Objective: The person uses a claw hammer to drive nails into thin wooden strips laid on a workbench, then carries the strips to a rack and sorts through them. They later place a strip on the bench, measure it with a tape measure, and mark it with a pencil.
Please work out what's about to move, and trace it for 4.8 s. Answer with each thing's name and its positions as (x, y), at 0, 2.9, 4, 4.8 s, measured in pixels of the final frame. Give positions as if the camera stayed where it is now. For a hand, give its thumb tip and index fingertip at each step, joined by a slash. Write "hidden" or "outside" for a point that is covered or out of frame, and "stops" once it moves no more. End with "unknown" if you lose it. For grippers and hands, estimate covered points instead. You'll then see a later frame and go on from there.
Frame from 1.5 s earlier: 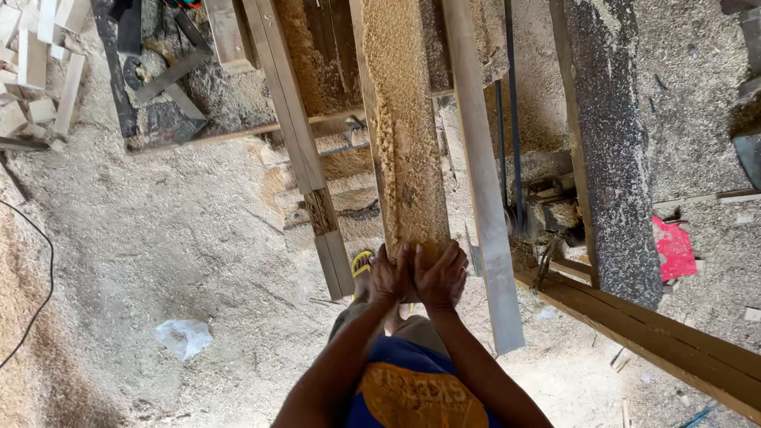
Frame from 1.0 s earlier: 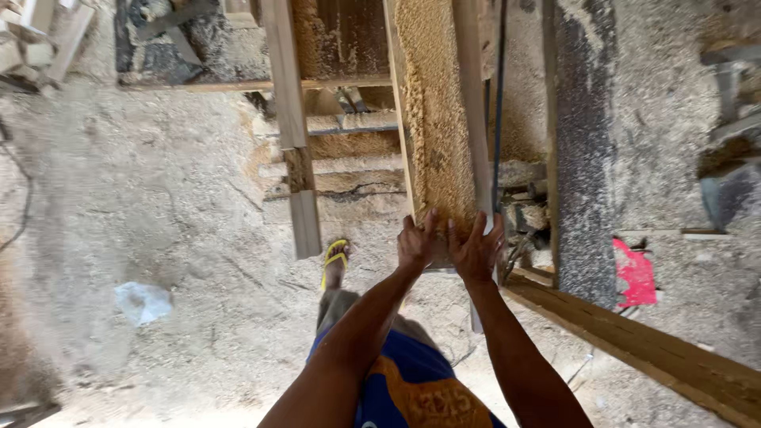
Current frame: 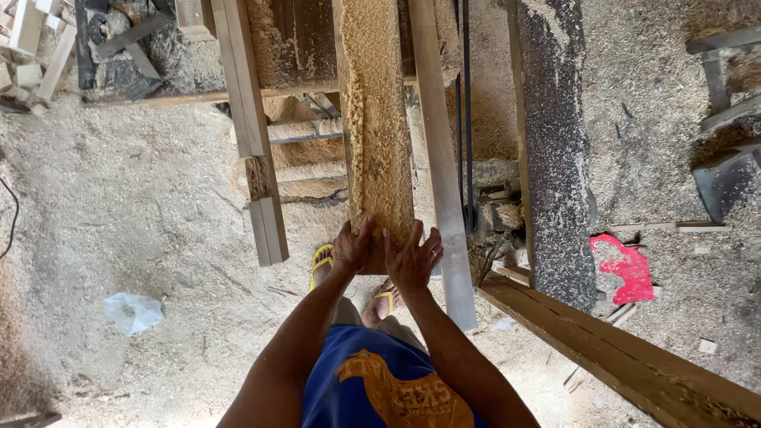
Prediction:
thick sawdust-covered plank: (375, 125) (390, 149) stops
notched wooden plank: (257, 128) (257, 128) (269, 117) (322, 324)
left hand: (375, 221)/(363, 208) outside (245, 281)/(252, 282) (372, 387)/(371, 379)

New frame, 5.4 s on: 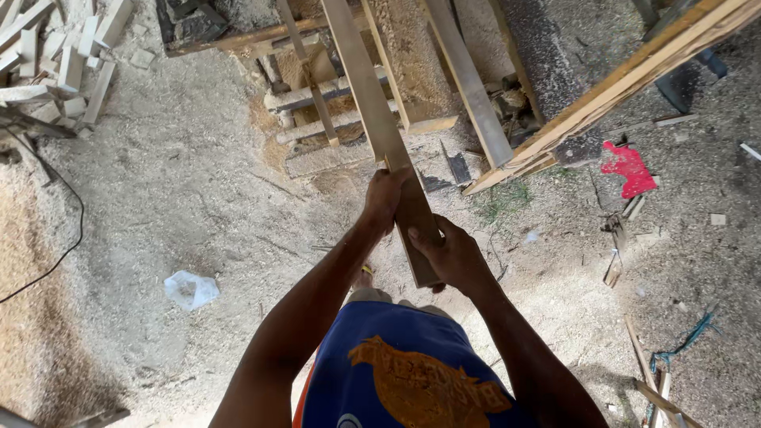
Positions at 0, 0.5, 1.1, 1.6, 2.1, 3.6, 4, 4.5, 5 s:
notched wooden plank: (384, 137) (388, 155) (389, 142) (390, 144) (390, 150) (390, 144) (389, 145) (387, 136) (385, 133)
left hand: (408, 166)/(405, 173) (410, 190)/(396, 198) (418, 177)/(397, 183) (416, 178)/(398, 183) (415, 185)/(393, 188) (408, 178)/(395, 183) (409, 180)/(396, 186) (405, 173)/(392, 178) (402, 166)/(389, 172)
right hand: (413, 232)/(422, 224) (423, 223)/(421, 205) (420, 202)/(415, 187) (418, 202)/(418, 184) (417, 206)/(416, 187) (413, 198)/(412, 179) (416, 199)/(414, 181) (413, 193)/(413, 176) (410, 186)/(410, 170)

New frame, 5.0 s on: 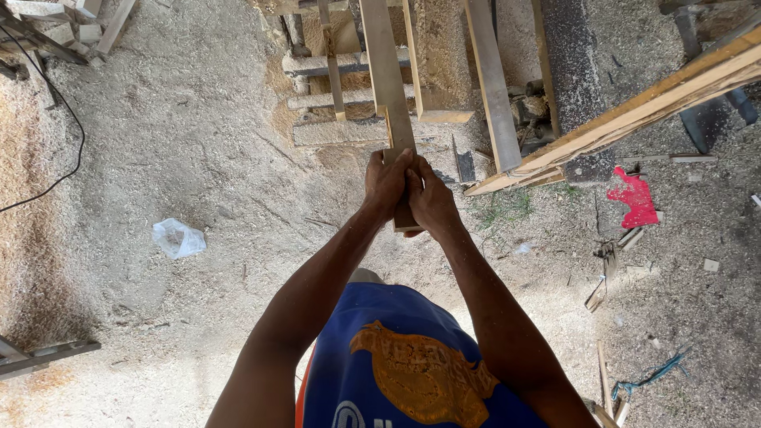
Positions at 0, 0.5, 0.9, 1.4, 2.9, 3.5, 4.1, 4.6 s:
left hand: (407, 151)/(393, 155) (406, 153)/(391, 157) (409, 171)/(394, 173) (410, 168)/(396, 171) (406, 157)/(391, 160) (406, 152)/(392, 154) (406, 146)/(390, 150) (404, 131)/(389, 138)
right hand: (411, 173)/(414, 157) (409, 174)/(415, 157) (411, 193)/(415, 174) (412, 190)/(417, 171) (408, 178)/(414, 160) (409, 173)/(415, 156) (408, 167)/(414, 150) (407, 151)/(411, 137)

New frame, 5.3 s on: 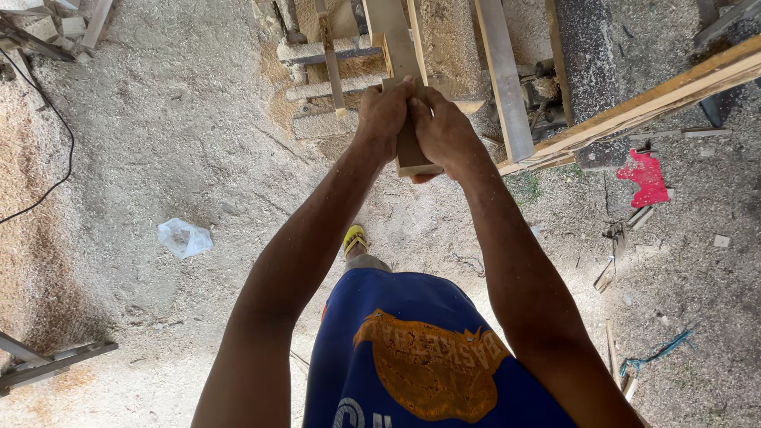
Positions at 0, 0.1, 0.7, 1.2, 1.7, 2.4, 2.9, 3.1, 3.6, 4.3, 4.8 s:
notched wooden plank: (402, 62) (402, 57) (402, 43) (404, 40) (412, 112) (429, 155) (389, 92) (400, 70) (407, 78) (423, 102) (427, 102)
left hand: (409, 77)/(399, 90) (409, 72)/(398, 87) (407, 42)/(418, 60) (404, 26)/(414, 43) (426, 141)/(419, 155) (459, 244)/(453, 240) (395, 62)/(394, 87) (417, 107)/(409, 122) outside outside outside/(384, 9)
right hand: (416, 99)/(417, 91) (419, 95)/(417, 89) (416, 56)/(413, 65) (414, 42)/(412, 53) (407, 193)/(434, 163) (387, 129)/(440, 95) (405, 197)/(429, 185) (396, 150)/(432, 102) (405, 165)/(446, 103) (421, 179)/(453, 129) (416, 172)/(455, 121)

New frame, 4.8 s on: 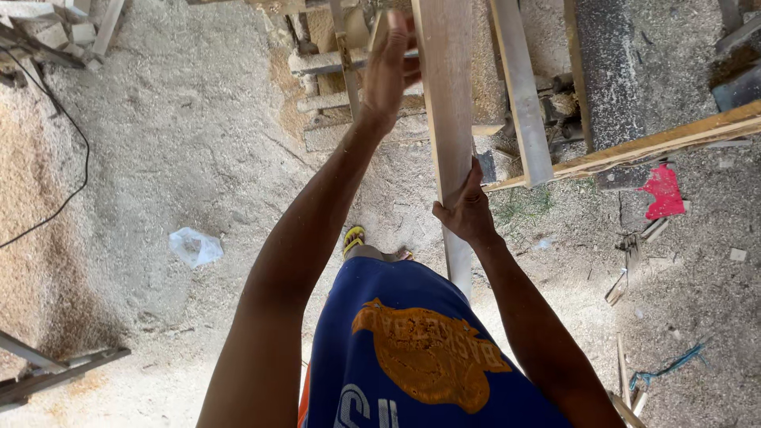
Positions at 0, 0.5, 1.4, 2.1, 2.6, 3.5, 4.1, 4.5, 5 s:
notched wooden plank: (453, 149) (406, 130) (328, 45) outside outside (289, 28) stops
notched wooden plank: (346, 59) (346, 59) (346, 59) outside (346, 14) (426, 228) (430, 185) (417, 167) (422, 166)
left hand: (396, 29)/(407, 43) (387, 95)/(396, 112) (294, 28)/(309, 32) outside (324, 19)/(298, 7) (446, 208)/(420, 192) (428, 146)/(430, 160) (415, 146)/(412, 156) (418, 138)/(414, 149)
right hand: (435, 203)/(477, 156) (389, 169)/(427, 103) outside (351, 66)/(364, 61) (368, 106)/(382, 101) (422, 291)/(446, 264) (444, 193)/(437, 197) (429, 187)/(434, 189) (433, 181)/(441, 181)

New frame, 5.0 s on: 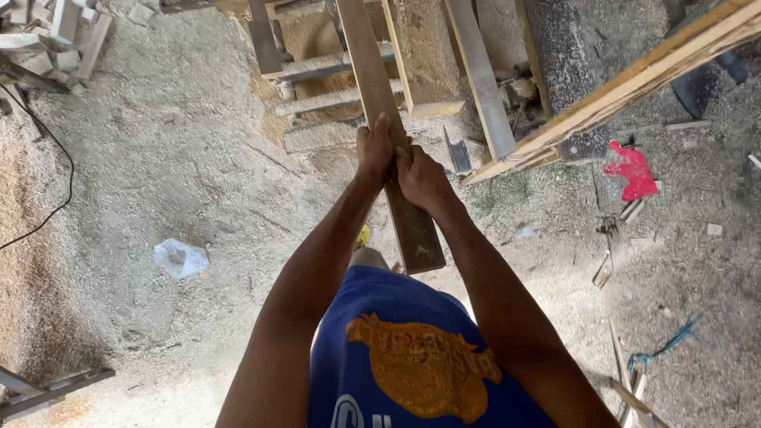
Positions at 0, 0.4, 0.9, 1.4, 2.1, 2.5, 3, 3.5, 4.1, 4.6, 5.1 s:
notched wooden plank: (385, 131) (383, 116) (381, 114) (381, 114) (378, 108) (376, 106) (376, 104) (378, 100) (378, 93) (375, 87) (374, 77)
left hand: (383, 113)/(382, 127) (380, 97)/(381, 110) (378, 96)/(376, 111) (377, 93)/(375, 108) (374, 92)/(373, 106) (370, 87)/(371, 103) (370, 78)/(369, 95) (370, 73)/(369, 89) (367, 57)/(366, 76) (363, 45)/(363, 65) (361, 27)/(370, 48)
right hand: (401, 152)/(410, 156) (397, 134)/(408, 136) (394, 130)/(406, 135) (394, 128)/(406, 136) (390, 126)/(402, 134) (386, 121)/(400, 128) (385, 112)/(399, 121) (386, 103)/(401, 112) (381, 87)/(398, 100) (377, 74)/(398, 77) (375, 54)/(391, 71)

